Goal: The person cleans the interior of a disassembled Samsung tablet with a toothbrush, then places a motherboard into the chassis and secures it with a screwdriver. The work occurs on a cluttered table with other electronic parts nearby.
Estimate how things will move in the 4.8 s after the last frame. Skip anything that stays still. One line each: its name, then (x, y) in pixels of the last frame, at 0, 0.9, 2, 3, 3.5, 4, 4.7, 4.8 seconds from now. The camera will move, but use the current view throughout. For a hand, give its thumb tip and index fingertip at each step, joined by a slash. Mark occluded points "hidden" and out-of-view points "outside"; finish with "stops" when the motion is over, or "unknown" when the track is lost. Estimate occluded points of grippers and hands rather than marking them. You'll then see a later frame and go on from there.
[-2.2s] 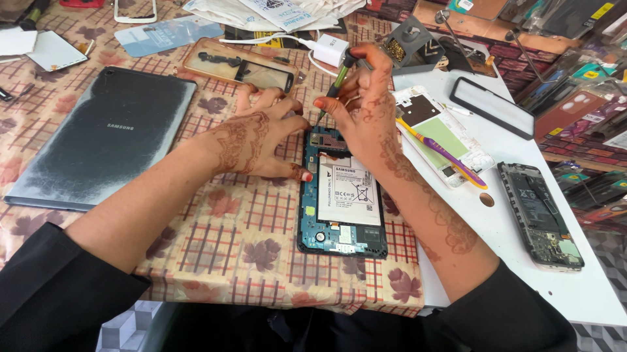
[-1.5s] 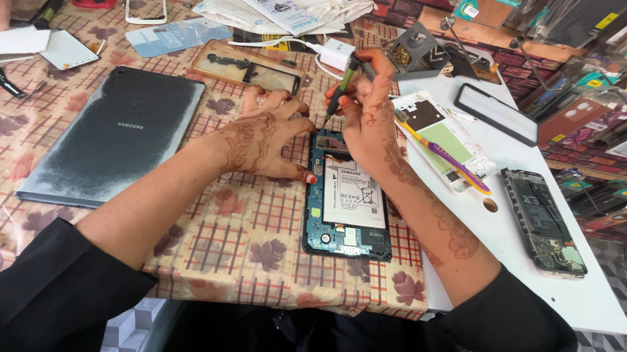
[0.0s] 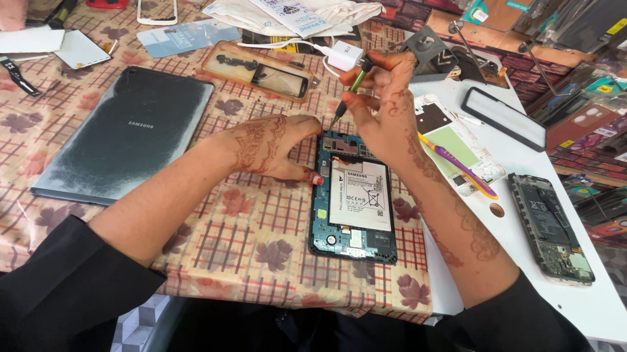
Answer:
green and black screwdriver: (352, 90) (349, 90) (347, 92) (367, 101) (342, 107) (354, 99) (383, 102) (382, 103)
left hand: (313, 186)/(316, 138) (315, 186)/(318, 135) (316, 187)/(321, 132) (275, 127)/(291, 104) (268, 136)/(289, 116) (268, 129)/(290, 118) (288, 153)/(324, 136) (287, 151)/(323, 137)
right hand: (348, 97)/(375, 63) (340, 99)/(369, 65) (341, 98)/(364, 64) (363, 93)/(392, 74) (332, 107)/(355, 82) (351, 95)/(376, 68) (381, 93)/(404, 74) (380, 94)/(403, 75)

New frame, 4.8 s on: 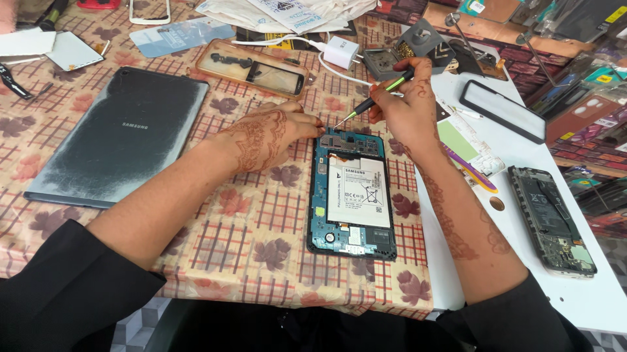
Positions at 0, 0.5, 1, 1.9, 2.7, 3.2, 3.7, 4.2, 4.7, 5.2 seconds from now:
green and black screwdriver: (377, 97) (377, 98) (364, 91) (352, 90) (359, 93) (360, 92) (358, 91) (352, 92) (392, 91) (342, 105)
left hand: (283, 148)/(319, 133) (281, 146)/(317, 134) (283, 150)/(320, 133) (298, 149)/(326, 129) (296, 150)/(327, 130) (298, 154)/(329, 131) (298, 149)/(328, 132) (295, 150)/(328, 131) (283, 143)/(320, 129) (258, 134)/(281, 121)
right hand: (375, 88)/(397, 68) (374, 90)/(397, 70) (356, 93)/(383, 50) (340, 100)/(369, 58) (350, 98)/(387, 57) (354, 96)/(388, 57) (348, 98)/(381, 55) (346, 96)/(370, 56) (390, 80)/(425, 68) (331, 110)/(374, 76)

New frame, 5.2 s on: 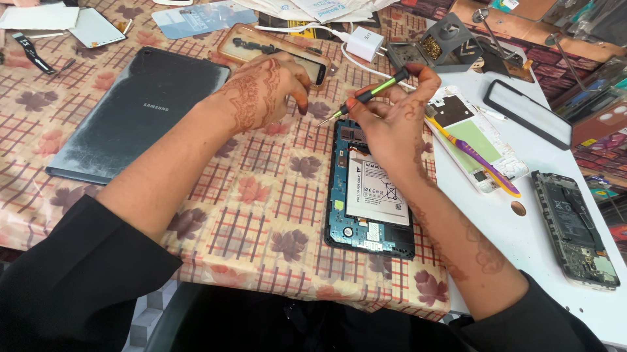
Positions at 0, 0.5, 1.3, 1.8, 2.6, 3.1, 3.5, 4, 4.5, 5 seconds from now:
green and black screwdriver: (366, 96) (359, 102) (371, 92) (413, 79) (424, 87) (424, 88) (423, 88) (425, 91) (428, 94) (421, 95)
left hand: (277, 122)/(301, 109) (280, 123)/(304, 125) (287, 117)/(306, 126) (333, 135)/(343, 122) (344, 185)/(365, 146) (346, 184)/(366, 146) (345, 184)/(366, 146) (346, 184)/(367, 147) (350, 182)/(362, 139) (350, 183)/(362, 139)
right hand: (354, 101)/(403, 67) (347, 107)/(393, 70) (360, 97)/(407, 62) (405, 81)/(449, 37) (417, 90)/(456, 46) (416, 90)/(456, 48) (417, 90)/(454, 45) (424, 99)/(464, 71) (429, 99)/(467, 68) (418, 97)/(460, 72)

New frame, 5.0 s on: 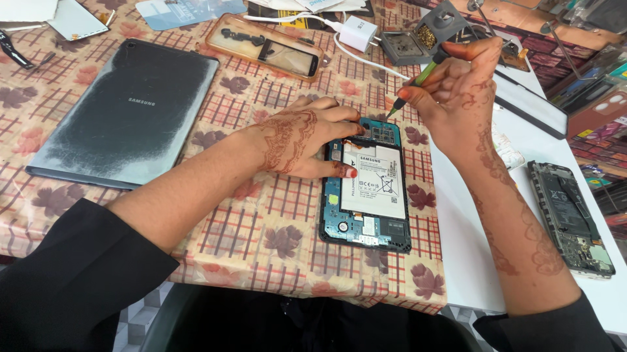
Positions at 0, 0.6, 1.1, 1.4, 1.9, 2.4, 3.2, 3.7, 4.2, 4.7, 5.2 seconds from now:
green and black screwdriver: (415, 84) (418, 81) (420, 82) (416, 83) (383, 84) (398, 80) (422, 81) (360, 106) (356, 111) (395, 94) (380, 135)
left hand: (344, 176)/(356, 131) (344, 173)/(358, 131) (344, 172)/(358, 130) (345, 173)/(359, 130) (347, 175)/(357, 132) (350, 155)/(348, 126) (282, 107)/(285, 91) (282, 118)/(286, 96) (280, 119)/(288, 96) (299, 143)/(306, 98) (312, 208)/(368, 155)
right hand: (413, 86)/(456, 60) (410, 92)/(454, 57) (416, 85)/(455, 58) (407, 86)/(453, 56) (371, 102)/(397, 60) (393, 80)/(419, 50) (415, 78)/(460, 49) (367, 109)/(382, 87) (363, 111)/(380, 87) (400, 88)/(434, 54) (381, 126)/(402, 78)

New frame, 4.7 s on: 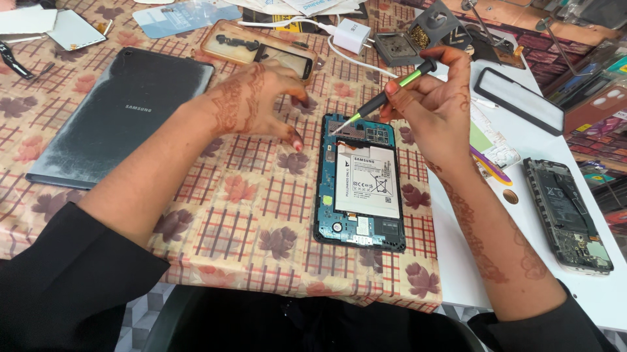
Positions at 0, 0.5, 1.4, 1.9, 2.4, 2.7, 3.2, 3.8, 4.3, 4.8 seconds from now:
green and black screwdriver: (386, 96) (371, 136) (365, 154) (372, 148) (364, 139) (372, 142) (371, 146) (371, 148) (370, 148) (370, 160)
opened Samsung tablet chassis with battery: (361, 183) (361, 183) (360, 167) (357, 162) (354, 158) stops
left hand: (294, 146)/(300, 102) (307, 210)/(361, 156) (310, 198)/(347, 155) (322, 195)/(335, 144) (324, 186)/(344, 147) (324, 204)/(338, 147) (325, 205)/(338, 148) (324, 207)/(338, 148) (325, 206)/(338, 148) (336, 214)/(341, 147)
right hand: (390, 90)/(423, 56) (372, 128)/(391, 80) (362, 151)/(371, 97) (369, 144)/(379, 93) (364, 135)/(381, 85) (371, 137)/(383, 85) (367, 143)/(378, 91) (367, 145)/(377, 93) (367, 146)/(377, 95) (369, 167)/(396, 116)

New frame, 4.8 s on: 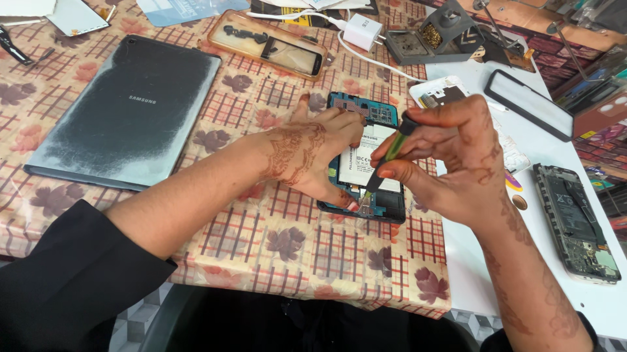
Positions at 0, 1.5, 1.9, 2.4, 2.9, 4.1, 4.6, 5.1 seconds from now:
green and black screwdriver: (386, 160) (393, 176) (396, 170) (395, 171) (396, 175) (368, 132) (361, 132) (357, 136)
left hand: (345, 214)/(351, 145) (348, 215)/(350, 144) (348, 216)/(352, 139) (348, 215)/(351, 142) (348, 216)/(357, 124) (297, 120)/(314, 89) (267, 103)/(288, 77) (261, 114)/(272, 96)
right hand: (384, 168)/(417, 116) (381, 204)/(433, 150) (392, 191)/(436, 140) (389, 191)/(436, 140) (381, 195)/(433, 144) (383, 139)/(391, 122) (374, 142)/(379, 132) (371, 144)/(375, 134)

